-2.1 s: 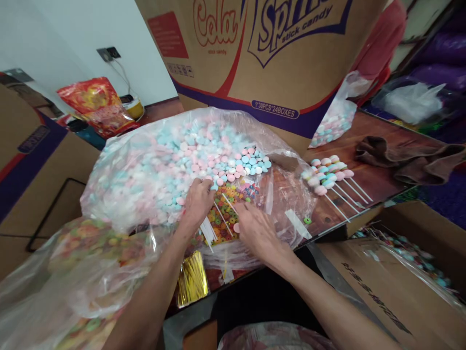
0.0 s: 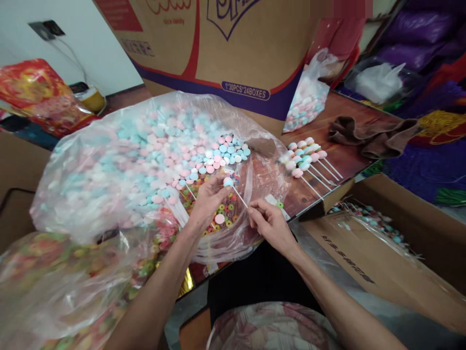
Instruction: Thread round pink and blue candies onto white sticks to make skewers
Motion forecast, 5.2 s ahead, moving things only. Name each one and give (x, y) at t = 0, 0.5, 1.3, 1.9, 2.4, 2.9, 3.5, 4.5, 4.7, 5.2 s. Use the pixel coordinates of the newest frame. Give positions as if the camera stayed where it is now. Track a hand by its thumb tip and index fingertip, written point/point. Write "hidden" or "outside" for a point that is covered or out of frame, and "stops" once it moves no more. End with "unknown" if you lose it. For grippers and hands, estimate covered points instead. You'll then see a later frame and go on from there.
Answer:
white stick (first skewer): (241, 198) (240, 200) (244, 202) hidden hidden (257, 201) (248, 207) stops
blue and pink round candy: (228, 182) (228, 184) (233, 186) (236, 195) (255, 200) (254, 194) (246, 203) (246, 201) (246, 202) (243, 204)
left hand: (235, 187)/(231, 178) (233, 187)/(230, 182) (235, 189)/(231, 182) (237, 199)/(241, 196) (254, 204)/(258, 201) (225, 193)/(228, 195) (226, 209)/(231, 207) (229, 194)/(234, 190) (229, 196)/(233, 193) (236, 192)/(228, 190)

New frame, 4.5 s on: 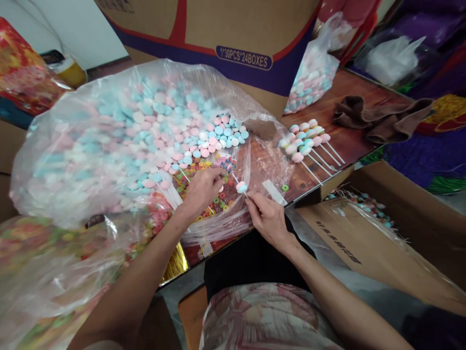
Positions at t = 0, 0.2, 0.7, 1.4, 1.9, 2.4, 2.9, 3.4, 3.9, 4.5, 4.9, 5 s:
white stick (first skewer): (243, 192) (243, 193) (240, 193) (238, 193) (248, 194) (254, 185) (247, 187) (249, 188) (244, 192) (239, 195) stops
blue and pink round candy: (242, 187) (241, 188) (238, 189) (237, 190) (248, 194) (252, 182) (246, 184) (248, 185) (243, 190) (238, 193) stops
yellow candy ring: hidden hidden (225, 176) (224, 174) (243, 189) (250, 174) (243, 177) (245, 178) (239, 183) (232, 187) stops
pink round candy: (215, 205) (215, 205) (215, 205) (215, 205) (215, 205) (215, 205) (215, 205) (228, 189) (224, 176) (223, 174) (228, 179) (230, 180)
left hand: (224, 180)/(229, 175) (224, 182)/(229, 179) (230, 176)/(222, 175) (228, 176)/(227, 171) (251, 185)/(240, 177) (203, 150)/(207, 150) (207, 156)/(206, 151) (228, 187)/(233, 193) (231, 179)/(225, 172) (230, 180)/(224, 169) (228, 183)/(232, 175) (229, 183)/(233, 176)
right hand: (249, 200)/(243, 196) (249, 200)/(243, 197) (247, 201)/(241, 198) (246, 201)/(239, 199) (252, 199)/(248, 204) (257, 194)/(251, 190) (253, 196)/(247, 191) (253, 196)/(249, 192) (250, 199)/(245, 198) (246, 200)/(239, 198) (248, 200)/(244, 205) (248, 200)/(245, 205)

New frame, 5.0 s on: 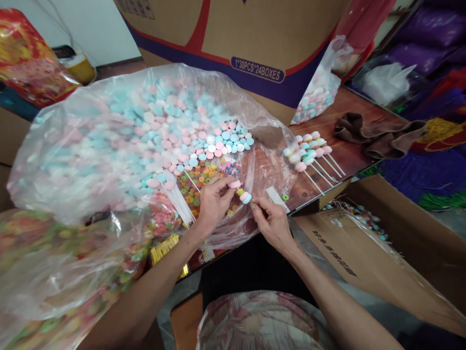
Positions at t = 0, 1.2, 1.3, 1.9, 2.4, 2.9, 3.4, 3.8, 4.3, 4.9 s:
white stick (first skewer): (247, 199) (293, 189) (307, 188) (313, 197) (261, 194) (259, 195) (254, 203) (255, 208) (255, 209) (239, 197)
blue and pink round candy: (246, 197) (292, 186) (307, 185) (313, 194) (259, 192) (257, 192) (252, 201) (254, 205) (253, 206) (237, 194)
yellow candy ring: (241, 193) (291, 179) (306, 177) (311, 187) (257, 187) (254, 187) (248, 196) (249, 199) (249, 201) (234, 189)
pink round candy: (235, 184) (291, 172) (306, 170) (311, 180) (254, 181) (251, 182) (245, 188) (246, 192) (244, 194) (231, 182)
green candy ring: (285, 196) (285, 196) (285, 196) hidden hidden hidden (234, 180) (236, 183) (239, 189) (225, 176)
left hand: (234, 187)/(239, 181) (250, 183)/(255, 178) (260, 185)/(266, 185) (272, 183)/(275, 182) (237, 183)/(242, 185) (237, 184)/(238, 186) (236, 177)/(233, 180) (240, 179)/(235, 182) (245, 183)/(239, 190) (224, 171)/(225, 176)
right hand: (253, 205)/(249, 209) (295, 197)/(288, 194) (308, 199)/(301, 193) (316, 208)/(311, 202) (269, 201)/(262, 199) (267, 202)/(260, 201) (262, 213)/(255, 211) (265, 218)/(257, 214) (264, 216)/(258, 215) (243, 202)/(241, 205)

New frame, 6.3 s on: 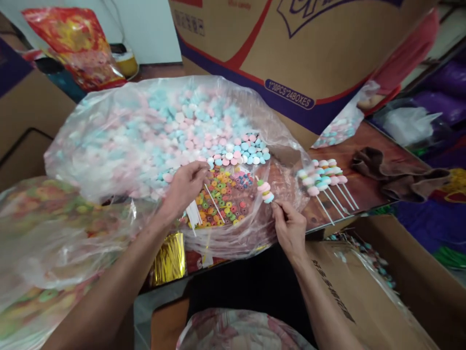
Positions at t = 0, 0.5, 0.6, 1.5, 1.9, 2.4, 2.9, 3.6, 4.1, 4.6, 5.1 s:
white stick (first skewer): (270, 199) (269, 199) (267, 199) (267, 200) (274, 197) (278, 198) (276, 199) (283, 194) (260, 210) (257, 210) (255, 210)
blue and pink round candy: (269, 197) (268, 196) (266, 195) (263, 196) (274, 195) (279, 195) (277, 197) (284, 193) (260, 209) (256, 209) (255, 208)
yellow candy ring: (266, 193) (265, 193) (263, 193) (263, 193) (270, 190) (272, 190) (270, 192) (273, 188) (254, 202) (251, 203) (250, 203)
pink round candy: (264, 188) (263, 187) (260, 185) (257, 187) (269, 185) (275, 185) (273, 186) (279, 181) (252, 197) stops
green candy ring: (260, 182) (258, 184) (256, 183) (256, 183) (264, 178) (266, 179) (264, 179) (267, 176) (245, 190) stops
white round candy: hidden hidden hidden hidden (244, 168) (238, 174) (243, 179) (250, 174) (236, 181) (239, 184) (241, 185)
left hand: (209, 171)/(214, 171) (227, 166)/(231, 165) (231, 158)/(235, 151) (242, 172)/(245, 169) (244, 178)/(250, 165) (244, 176)/(245, 171) (243, 181)/(247, 177) (254, 180)/(246, 171) (243, 183)/(241, 175) (241, 188)/(243, 180) (243, 189)/(244, 183)
right hand: (276, 205)/(271, 206) (274, 205)/(269, 207) (273, 204)/(268, 207) (272, 205)/(269, 208) (279, 204)/(273, 205) (280, 203)/(274, 206) (280, 203)/(274, 206) (282, 200)/(274, 204) (267, 215)/(262, 214) (262, 216)/(256, 218) (259, 215)/(254, 222)

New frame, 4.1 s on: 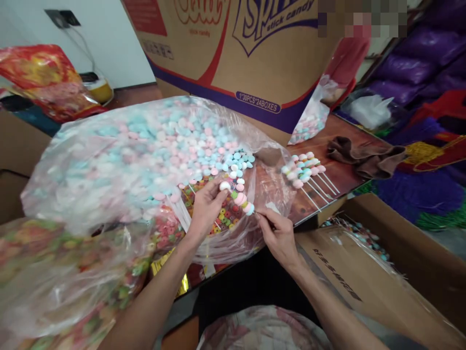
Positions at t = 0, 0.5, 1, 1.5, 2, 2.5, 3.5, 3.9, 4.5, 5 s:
white stick (first skewer): (250, 210) (248, 211) (246, 211) (249, 211) (249, 208) (256, 206) (331, 174) stops
white stick (second skewer): (193, 190) (193, 190) (193, 190) (193, 190) (193, 190) (193, 190) (202, 202) (201, 199) (265, 193) (262, 195)
blue and pink round candy: (249, 209) (246, 210) (245, 210) (247, 210) (247, 207) (253, 204) (324, 166) stops
pink round candy: (240, 199) (239, 201) (239, 200) (241, 201) (242, 197) (247, 195) (320, 159) stops
white round candy: (225, 187) (229, 189) (230, 189) (235, 195) (231, 188) (234, 190) (315, 154) stops
left hand: (231, 188)/(228, 181) (231, 193)/(232, 184) (232, 193)/(234, 187) (238, 196)/(237, 195) (236, 191)/(233, 183) (237, 191)/(232, 181) (152, 164)/(194, 171) (208, 165)/(209, 168) (240, 179)/(245, 178) (240, 184)/(243, 182)
right hand: (259, 214)/(254, 213) (254, 215)/(250, 219) (252, 215)/(249, 222) (254, 216)/(250, 222) (252, 213)/(247, 220) (261, 209)/(255, 216) (208, 211)/(205, 211) (209, 214)/(205, 207) (273, 206)/(269, 208) (271, 207)/(267, 209)

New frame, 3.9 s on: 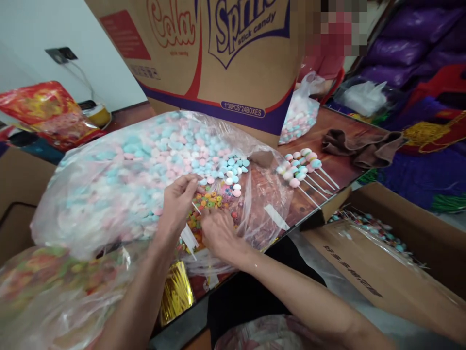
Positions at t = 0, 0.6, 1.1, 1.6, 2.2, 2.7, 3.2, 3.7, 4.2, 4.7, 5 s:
white stick (second skewer): (198, 210) (260, 197) (258, 199) (257, 199) (256, 199) (255, 201) (253, 201) (241, 208) (239, 209) (239, 211) (245, 214)
pink and white round candy: hidden hidden hidden hidden (228, 191) (225, 187) (228, 190) (229, 192) (228, 194) (233, 197) (241, 205)
left hand: (199, 178)/(201, 180) (235, 186)/(240, 184) (235, 191)/(239, 188) (236, 196)/(241, 196) (224, 187)/(228, 187) (225, 189)/(228, 180) (225, 189)/(232, 188) (232, 195)/(231, 188) (231, 197)/(232, 188) (230, 201)/(235, 192) (239, 210)/(247, 201)
right hand: (207, 224)/(203, 218) (270, 210)/(266, 212) (268, 210)/(264, 213) (268, 211)/(264, 216) (266, 211)/(263, 215) (265, 211)/(259, 211) (263, 211)/(258, 211) (252, 218)/(246, 222) (248, 219)/(240, 220) (245, 220)/(238, 222) (247, 218)/(240, 218)

